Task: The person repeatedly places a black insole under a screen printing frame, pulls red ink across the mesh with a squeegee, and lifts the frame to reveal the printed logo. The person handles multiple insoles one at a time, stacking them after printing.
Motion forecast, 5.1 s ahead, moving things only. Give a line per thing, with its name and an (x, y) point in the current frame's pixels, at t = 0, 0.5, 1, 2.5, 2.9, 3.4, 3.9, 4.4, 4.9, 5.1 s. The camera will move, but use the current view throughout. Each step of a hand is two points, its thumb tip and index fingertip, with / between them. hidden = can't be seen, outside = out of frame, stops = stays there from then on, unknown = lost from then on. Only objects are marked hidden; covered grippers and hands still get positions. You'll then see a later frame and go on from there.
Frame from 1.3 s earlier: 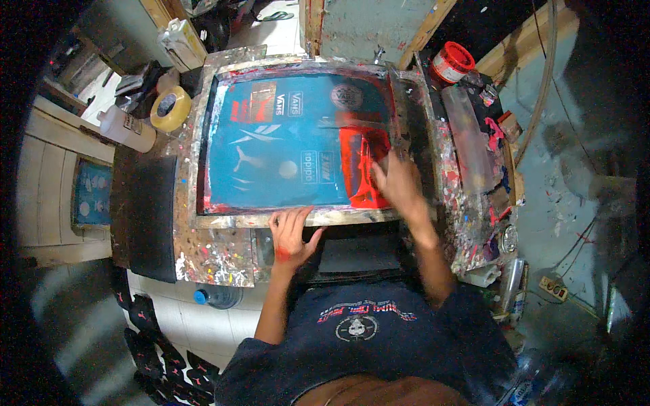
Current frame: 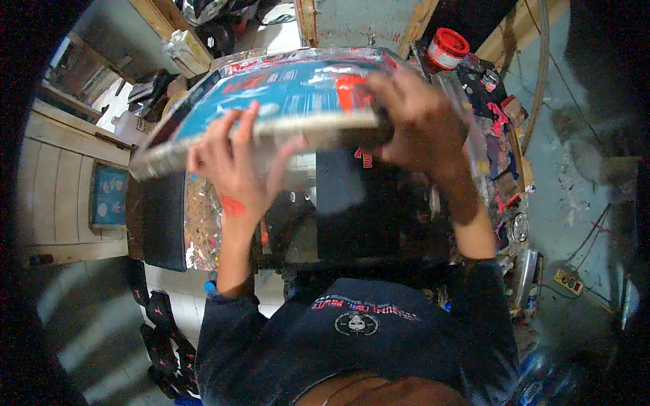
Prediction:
screen printing frame with blue mesh: (276, 101) (293, 33) (290, 24) (288, 24) (289, 23) (288, 23) (288, 21) (279, 23) stops
black insole sheet with red logo: (355, 203) (353, 187) (256, 166) (140, 201) stops
left hand: (298, 142)/(257, 114) (330, 141)/(325, 126) (207, 153)/(204, 149) (186, 227)/(182, 218) (191, 212)/(177, 207) (189, 212)/(176, 207) (193, 201)/(178, 194) (181, 200)/(171, 197) (185, 212)/(178, 211) (184, 212)/(178, 210)
right hand: (368, 131)/(369, 80) (354, 2)/outside outside outside outside outside outside outside outside outside

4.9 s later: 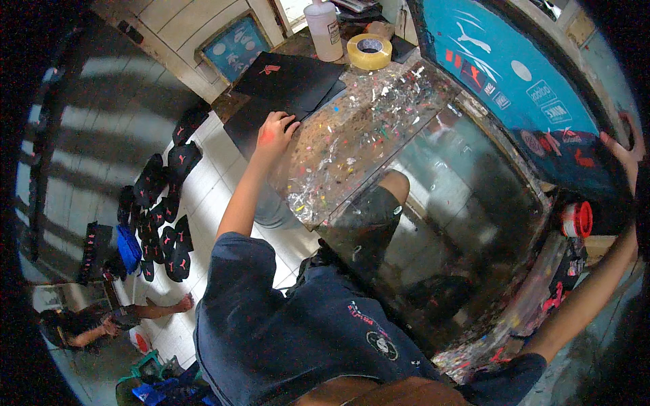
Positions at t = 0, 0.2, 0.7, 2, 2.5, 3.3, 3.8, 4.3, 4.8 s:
screen printing frame with blue mesh: (518, 91) (518, 92) (515, 90) (514, 89) (517, 86) (513, 88) (513, 88) (513, 87) (530, 97)
black insole sheet with white logo: (252, 122) (252, 122) (252, 122) (252, 122) (252, 122) (252, 122) (285, 104) (303, 102) (452, 245)
left hand: (296, 124)/(292, 117) (295, 123)/(291, 117) (288, 128)/(286, 126) (288, 134)/(293, 122) (292, 126)/(291, 121) (287, 127)/(288, 121) (293, 125)/(296, 112) (285, 100)/(289, 85) (381, 187)/(388, 163)
right hand: (601, 133)/(614, 117) (601, 134)/(614, 117) (599, 133)/(613, 117) (601, 133)/(613, 109) (598, 135)/(615, 115) (596, 133)/(612, 109) stops

